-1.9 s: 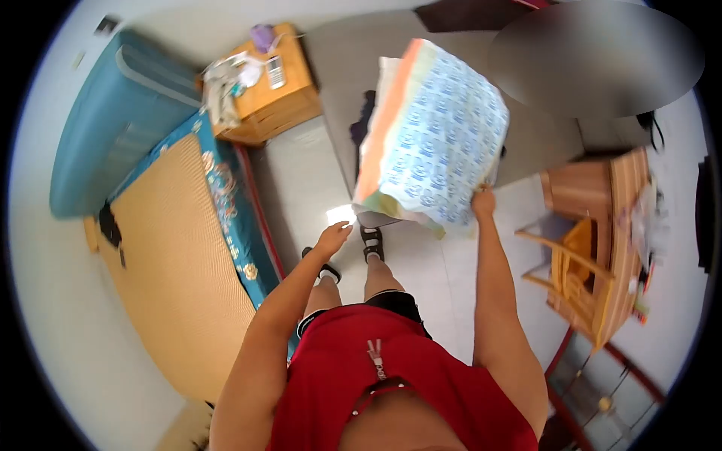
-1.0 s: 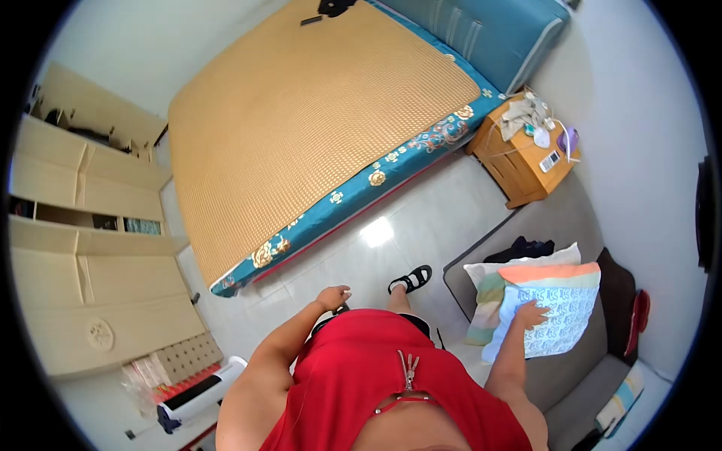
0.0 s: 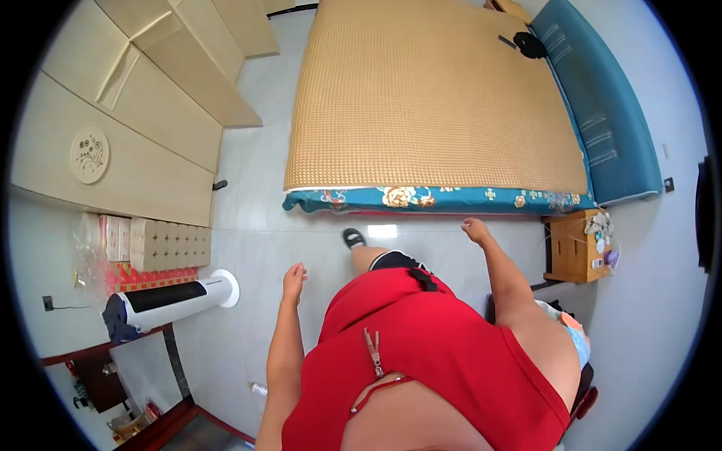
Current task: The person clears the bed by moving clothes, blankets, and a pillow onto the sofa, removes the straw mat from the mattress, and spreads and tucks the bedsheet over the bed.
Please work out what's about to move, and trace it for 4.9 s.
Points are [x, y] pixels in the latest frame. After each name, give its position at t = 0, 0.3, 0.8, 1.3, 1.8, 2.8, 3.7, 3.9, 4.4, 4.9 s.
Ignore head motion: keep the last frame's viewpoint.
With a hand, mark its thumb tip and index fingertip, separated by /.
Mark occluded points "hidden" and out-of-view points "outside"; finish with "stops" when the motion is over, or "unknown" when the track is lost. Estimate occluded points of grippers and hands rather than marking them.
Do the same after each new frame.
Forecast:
cream wardrobe door: [243, 27] [243, 27] [243, 27] [243, 27] [243, 27] outside outside outside outside outside
left hand: [302, 266]/[303, 265] [259, 273]/[258, 272] [197, 233]/[197, 235] [197, 58]/[197, 50] [236, 36]/[238, 34] outside outside outside outside outside
right hand: [461, 226]/[466, 221] [387, 193]/[389, 192] [241, 152]/[245, 150] [303, 167]/[311, 173] [297, 63]/[304, 64] [308, 15]/[313, 18] outside outside outside outside

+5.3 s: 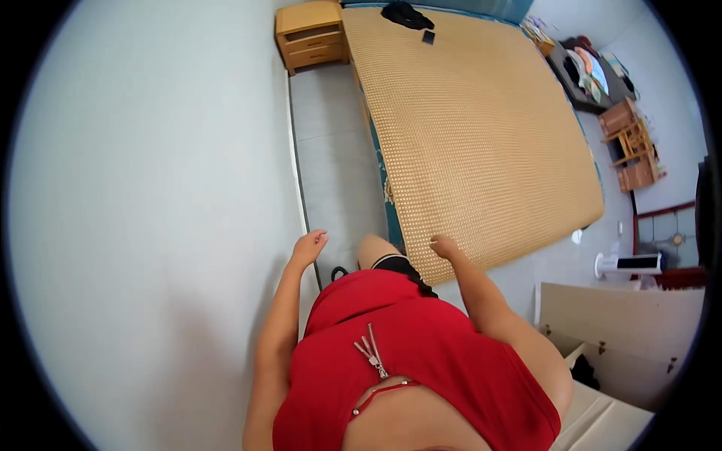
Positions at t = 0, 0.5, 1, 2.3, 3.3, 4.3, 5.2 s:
black garment: [406, 16] [406, 16] [406, 16] [406, 16] [392, 26] outside [301, 2]
black smartphone: [429, 37] [429, 37] [429, 37] [429, 37] [430, 35] [397, 37] outside
left hand: [326, 240]/[324, 234] [328, 150]/[327, 150] [312, 98]/[311, 102] [363, 2]/[364, 2] [373, 16]/[375, 18] outside outside
right hand: [430, 245]/[433, 240] [427, 184]/[429, 183] [406, 113]/[409, 115] [401, 36]/[403, 41] [423, 33]/[437, 32] [390, 30]/[404, 34] outside

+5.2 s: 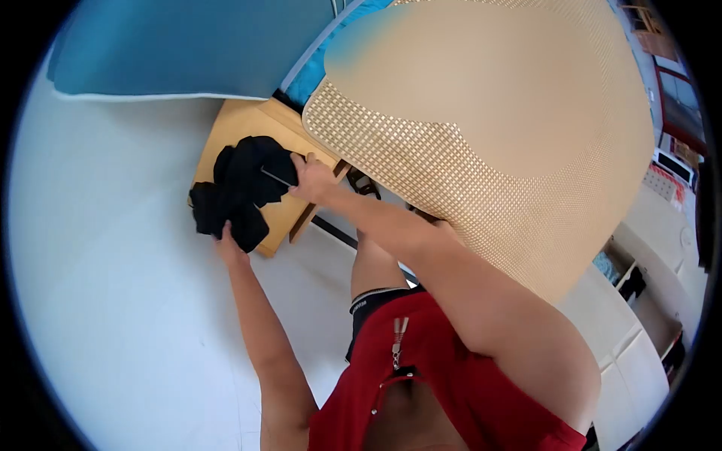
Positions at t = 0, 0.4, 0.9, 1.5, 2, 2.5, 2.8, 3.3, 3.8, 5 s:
black smartphone: [279, 177] [283, 149] [300, 162] stops
woven straw mat: [513, 130] [513, 130] [496, 136] [558, 169] [556, 215] [577, 215] [588, 206] stops
striped blanket with floral underside: hidden hidden hidden [582, 125] [582, 125] [582, 125] [547, 106] [518, 100] [561, 126] [563, 149]
teal floral bedsheet: [316, 68] [316, 68] [316, 68] [316, 68] [316, 68] [316, 68] [316, 68] [316, 68] [316, 68] [436, 107]
left hand: [228, 222]/[218, 218] [288, 153]/[275, 141] [338, 111]/[333, 95] [537, 259]/[552, 247] [442, 193]/[436, 184] [421, 163]/[410, 149] [379, 118]/[359, 96] [370, 96]/[353, 79] [526, 201]/[532, 193] [337, 62]/[311, 51]
right hand: [293, 190]/[297, 156] [283, 165]/[282, 144] [372, 155]/[380, 138] [590, 182]/[587, 178] [576, 313]/[574, 315] [602, 286]/[605, 287] [599, 239]/[604, 231] [466, 148]/[464, 138] [551, 157]/[558, 146] [453, 196]/[458, 191]

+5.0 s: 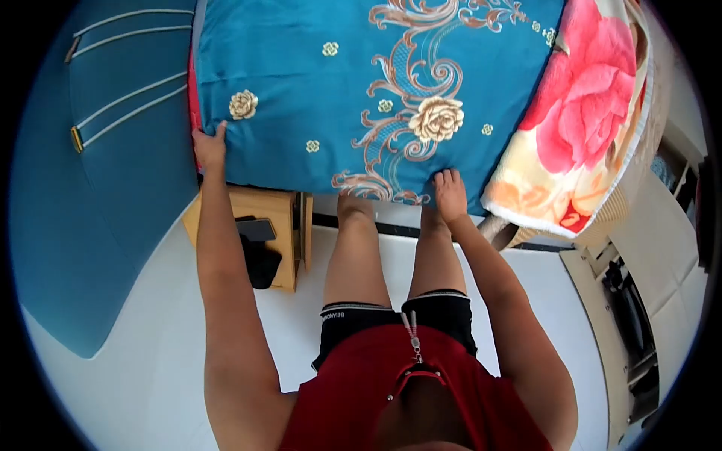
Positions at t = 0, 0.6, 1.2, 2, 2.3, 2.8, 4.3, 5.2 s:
teal floral bedsheet: [361, 96] [357, 119] [349, 105] [369, 110] [353, 92] [337, 99] [355, 106] [376, 95]
left hand: [224, 122]/[198, 127] [204, 120]/[198, 121] [185, 118]/[183, 118] [203, 130]/[208, 100] [233, 136]/[230, 112] [239, 149]/[220, 152] [221, 141]/[214, 153] outside
right hand: [436, 188]/[440, 181] [419, 202]/[415, 188] [359, 161]/[364, 127] [335, 118]/[345, 117] [321, 119]/[327, 112] [230, 64]/[221, 53] [240, 78]/[223, 65] [315, 13]/outside

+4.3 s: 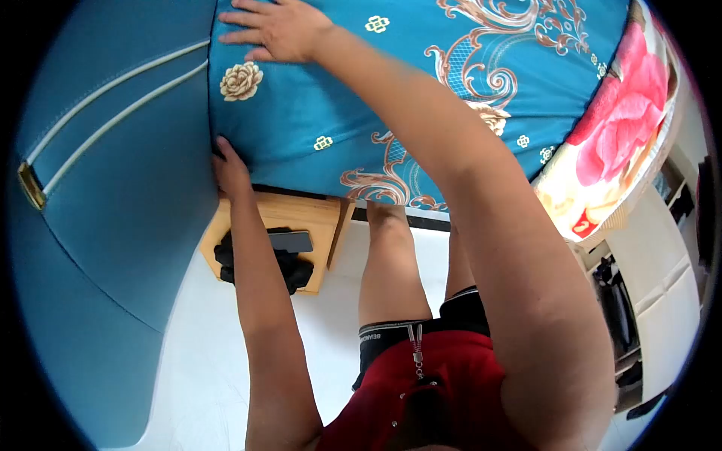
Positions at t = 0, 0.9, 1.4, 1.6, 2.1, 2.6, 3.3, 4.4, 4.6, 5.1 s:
striped blanket with floral underside: [609, 130] [609, 130] [609, 130] [609, 130] [609, 130] [609, 130] [609, 130] [609, 130] [614, 186] [618, 146]
teal floral bedsheet: [400, 101] [387, 90] [370, 86] [361, 92] [329, 84] [366, 96] [381, 83] hidden hidden hidden
left hand: [220, 136]/[210, 147] outside outside outside outside [269, 48]/[259, 19] [217, 136]/[209, 152] [503, 174]/[513, 156] [489, 210]/[502, 189] [465, 199]/[484, 176]
right hand: [251, 54]/[227, 35] outside [534, 116]/[558, 103] [543, 147]/[566, 138] [334, 105]/[343, 61] [522, 104]/[542, 101] [483, 164]/[506, 147] [562, 233]/[563, 234] [573, 228]/[566, 226] [593, 211]/[593, 211]

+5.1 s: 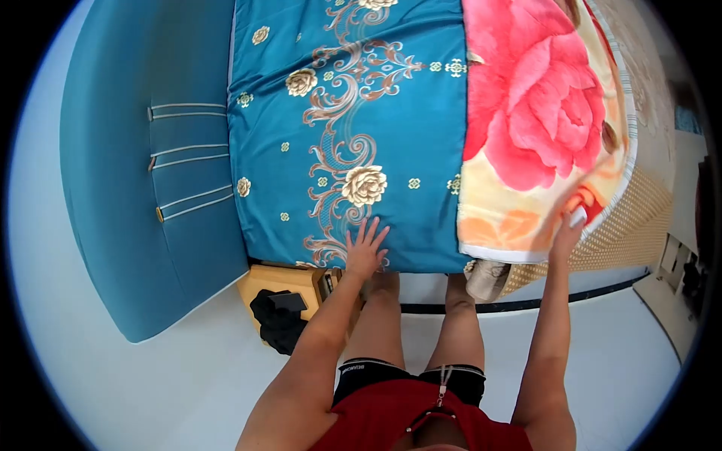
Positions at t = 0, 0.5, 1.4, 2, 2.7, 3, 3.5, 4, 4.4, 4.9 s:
striped blanket with floral underside: [541, 118] [507, 26] stops
left hand: [386, 251]/[387, 227] [341, 269]/[342, 252] [494, 296]/[493, 275] [584, 274]/[582, 255] [666, 195]/[662, 176] [668, 176]/[663, 156] [666, 173]/[661, 150] [668, 173]/[661, 149] [669, 174]/[660, 152] [654, 59]/[645, 48]
right hand: [567, 209]/[578, 210] [458, 242]/[465, 230] [572, 362]/[572, 357] [617, 337]/[614, 336] [662, 264]/[665, 253] [668, 213]/[671, 198] [670, 208]/[671, 190] [682, 155]/[680, 142] [658, 64]/[652, 48] [658, 55]/[648, 37]

